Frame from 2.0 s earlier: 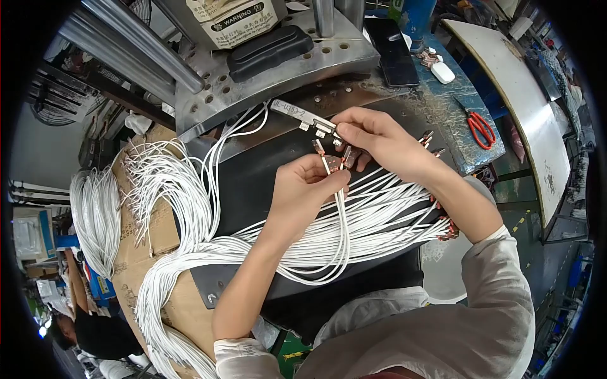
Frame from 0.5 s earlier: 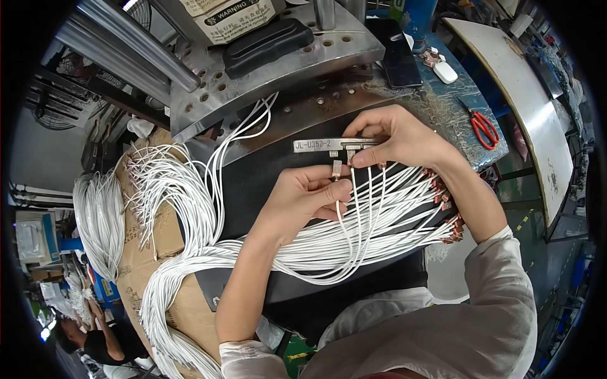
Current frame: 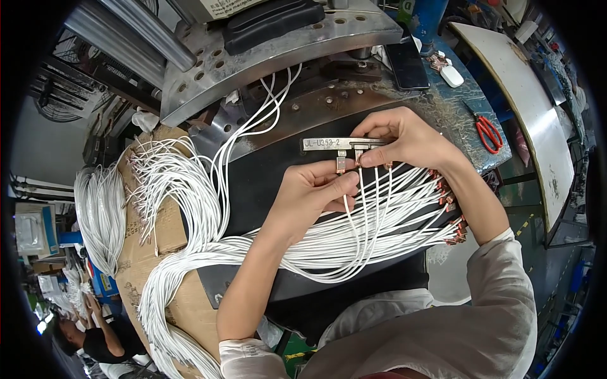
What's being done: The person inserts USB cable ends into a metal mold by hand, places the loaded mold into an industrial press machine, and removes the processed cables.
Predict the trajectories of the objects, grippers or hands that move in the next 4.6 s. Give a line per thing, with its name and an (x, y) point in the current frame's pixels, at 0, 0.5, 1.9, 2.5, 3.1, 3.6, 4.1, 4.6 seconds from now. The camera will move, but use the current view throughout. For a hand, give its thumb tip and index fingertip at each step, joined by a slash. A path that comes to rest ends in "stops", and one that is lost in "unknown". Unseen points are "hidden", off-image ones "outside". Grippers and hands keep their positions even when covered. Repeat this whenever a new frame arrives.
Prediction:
metal mold bar: (346, 144) (343, 150) (344, 147) (328, 135) hidden hidden hidden hidden
bunch of four white USB cables: (366, 227) (368, 226) (371, 213) (363, 179) (306, 162) (261, 153) stops
left hand: (354, 177)/(357, 168) (348, 171)/(351, 171) (151, 188)/(138, 186) (399, 205)/(373, 195) (315, 90)/(299, 101) (338, 180)/(312, 147) (281, 296)/(286, 283) (283, 290)/(285, 280)
right hand: (364, 162)/(355, 143) (364, 169)/(354, 150) (357, 116)/(354, 108) (367, 122)/(354, 118) (325, 55)/(318, 31) (372, 203)/(344, 168) (428, 250)/(411, 239) (416, 242)/(390, 238)

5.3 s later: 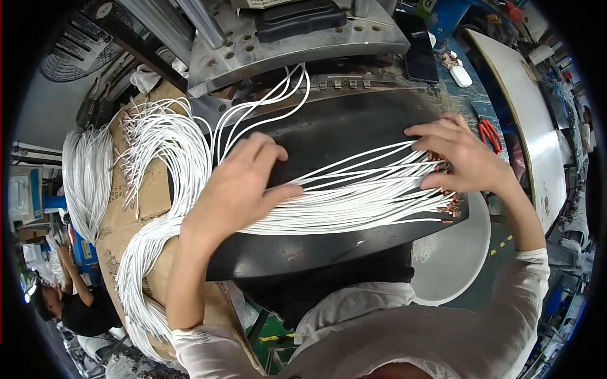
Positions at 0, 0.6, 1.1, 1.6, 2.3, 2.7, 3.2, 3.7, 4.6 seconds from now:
metal mold bar: (345, 82) (345, 82) (345, 82) (345, 82) (354, 93) (332, 108) (338, 119) (344, 123) (352, 124)
bunch of four white USB cables: hidden (329, 131) (302, 116) (370, 209) (346, 211) (352, 212) (354, 213) (359, 212) (380, 201)
left hand: (283, 172)/(282, 155) (267, 162)/(262, 156) (239, 140)/(249, 143) (412, 132)/(415, 146) (360, 149)/(358, 143) (360, 147)/(355, 145) (358, 149)/(351, 155) (357, 140)/(354, 153) (341, 138)/(332, 139)
right hand: (428, 187)/(419, 151) (405, 154)/(402, 132) (362, 170)/(353, 158) (381, 111)/(352, 104) (372, 106)/(364, 109) (356, 118)/(347, 124) (362, 118)/(354, 124) (365, 130)/(358, 126) (371, 131)/(356, 108)

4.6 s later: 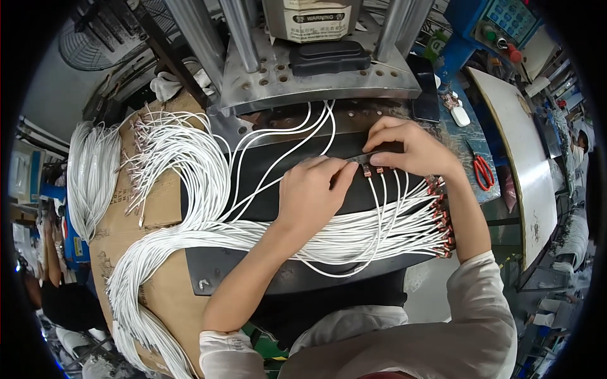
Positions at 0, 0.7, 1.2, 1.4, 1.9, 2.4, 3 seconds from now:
metal mold bar: hidden hidden (323, 78) (344, 123) (346, 122) (338, 123) hidden
bunch of four white USB cables: (280, 144) (291, 136) (312, 160) (265, 200) hidden hidden hidden
left hand: (353, 170)/(344, 170) (341, 106)/(334, 101) (338, 120)/(324, 125) (252, 205)/(241, 212) (293, 189)/(286, 170) (321, 171)/(314, 153) (325, 175)/(316, 159)
right hand: (378, 165)/(366, 143) (364, 63)/(360, 57) (363, 73)/(364, 64) (393, 124)/(390, 111) (419, 154)/(413, 139) (382, 123)/(368, 109) (369, 59)/(366, 46)

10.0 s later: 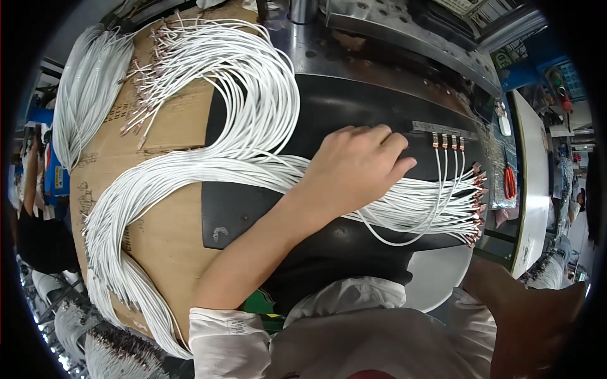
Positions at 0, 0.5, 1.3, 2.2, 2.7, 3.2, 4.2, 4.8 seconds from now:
metal mold bar: hidden hidden hidden (453, 56) (452, 98) (441, 105) (436, 93) (449, 104)
bunch of four white USB cables: (444, 189) (444, 189) (444, 189) (444, 189) (444, 189) (444, 189) (444, 189) (439, 168)
clear plastic molding scrap: hidden hidden hidden hidden (427, 116) (419, 119) (500, 193) hidden
left hand: (407, 163)/(398, 149) (400, 164)/(391, 150) (395, 162)/(389, 150) (393, 156)/(388, 144) (397, 120)/(394, 104) (394, 135)/(385, 109) (488, 237)/(481, 207) (458, 206)/(451, 173)

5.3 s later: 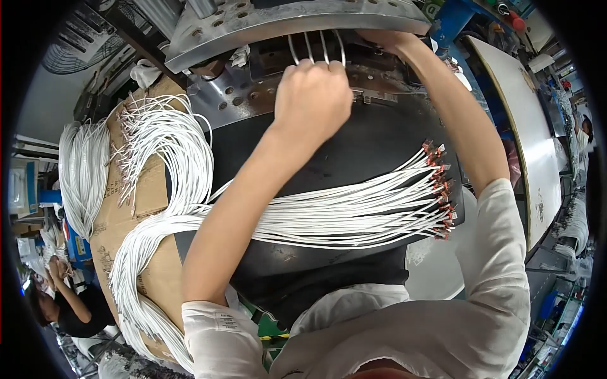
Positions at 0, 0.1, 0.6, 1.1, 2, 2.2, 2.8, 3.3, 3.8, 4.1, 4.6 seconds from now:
metal mold bar: (365, 97) (365, 97) (365, 97) (365, 97) (365, 97) (365, 97) (365, 97) (365, 97) (365, 97) (365, 97) (335, 94)
bunch of four white USB cables: (313, 104) (305, 121) (308, 140) (230, 104) stops
bunch of four white USB cables: hidden hidden hidden hidden hidden hidden hidden (353, 156) (308, 149) (364, 141) (320, 227)
left hand: (342, 94)/(335, 90) (331, 85)/(322, 85) (329, 79)/(307, 77) (336, 285)/(336, 249) (264, 273)/(264, 263) (312, 307)/(318, 296) (296, 203)/(299, 181) (282, 170)/(280, 160) (265, 158)/(263, 157) (317, 162)/(321, 170) (345, 149)/(350, 151)
right hand: (353, 23)/(352, 16) (347, 23)/(346, 12) (316, 27)/(315, 18) (418, 306)/(377, 285) (400, 237)/(379, 226) (362, 318)/(346, 308) (349, 142)/(347, 135) (400, 164)/(390, 149) (353, 175)/(346, 161) (419, 117)/(410, 118) (349, 110)/(355, 84)

